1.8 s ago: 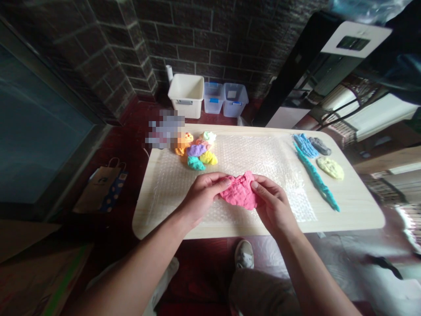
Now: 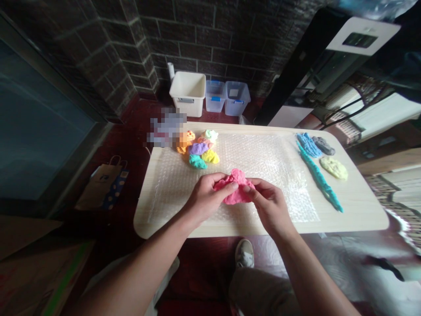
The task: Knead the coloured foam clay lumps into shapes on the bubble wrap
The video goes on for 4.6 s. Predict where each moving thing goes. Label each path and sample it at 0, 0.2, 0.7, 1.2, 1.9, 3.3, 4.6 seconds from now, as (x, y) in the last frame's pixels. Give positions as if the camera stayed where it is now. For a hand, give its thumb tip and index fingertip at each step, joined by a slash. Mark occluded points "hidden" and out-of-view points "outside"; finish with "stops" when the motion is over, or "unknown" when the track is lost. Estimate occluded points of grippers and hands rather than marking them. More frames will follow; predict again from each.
pink foam clay lump: (236, 188) (241, 195) (242, 191) (242, 196) (236, 182) (233, 176) hidden
left hand: (240, 184)/(234, 192) (242, 190)/(231, 199) (240, 186)/(239, 183) (237, 180)/(239, 183) (239, 179)/(234, 179) (237, 175)/(233, 176) (213, 152)/(248, 162)
right hand: (245, 186)/(241, 180) (248, 184)/(244, 177) (252, 180)/(249, 181) (248, 184)/(243, 184) (247, 190)/(243, 185) (243, 187)/(240, 193) (221, 180)/(225, 144)

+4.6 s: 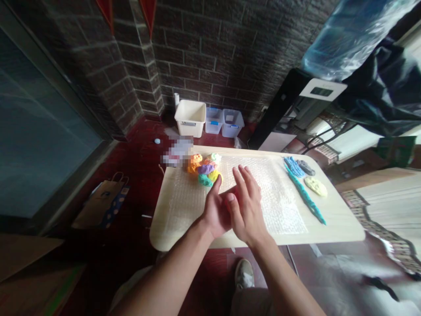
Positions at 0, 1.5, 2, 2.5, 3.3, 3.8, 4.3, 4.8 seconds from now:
pink foam clay lump: hidden (233, 191) (243, 204) (233, 187) (227, 187) (220, 186) stops
left hand: (224, 174)/(249, 182) (233, 184)/(229, 183) (242, 192)/(239, 197) (227, 182)/(228, 182) (225, 179)/(227, 183) (219, 176)/(220, 179) (224, 181)/(223, 184) (221, 177)/(222, 180)
right hand: (231, 195)/(233, 169) (245, 176)/(238, 188) (250, 175)/(253, 198) (244, 170)/(236, 189) (235, 169)/(231, 186) (227, 174)/(225, 188) (225, 175)/(223, 184) (226, 173)/(224, 184)

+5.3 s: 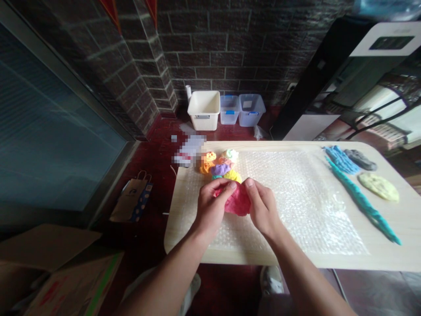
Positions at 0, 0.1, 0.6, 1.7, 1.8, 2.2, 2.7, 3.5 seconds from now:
left hand: (236, 183)/(236, 185) (235, 182)/(235, 184) (244, 189)/(241, 188) (244, 187)/(242, 190) (243, 186)/(242, 188) (238, 182)/(237, 186) (242, 185)/(238, 185) (237, 185)/(239, 187)
right hand: (245, 179)/(247, 200) (244, 179)/(246, 200) (242, 178)/(242, 196) (245, 183)/(249, 201) (246, 183)/(250, 202) (237, 187)/(243, 203) (241, 185)/(245, 203) (240, 184)/(249, 202)

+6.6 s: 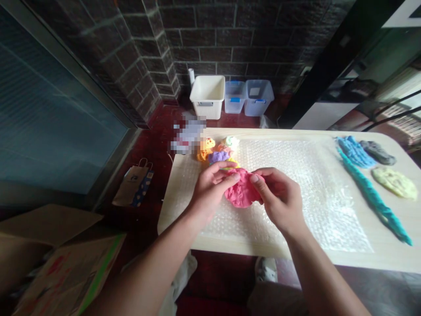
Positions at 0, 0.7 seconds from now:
left hand: (243, 173)/(239, 168) (246, 177)/(245, 176)

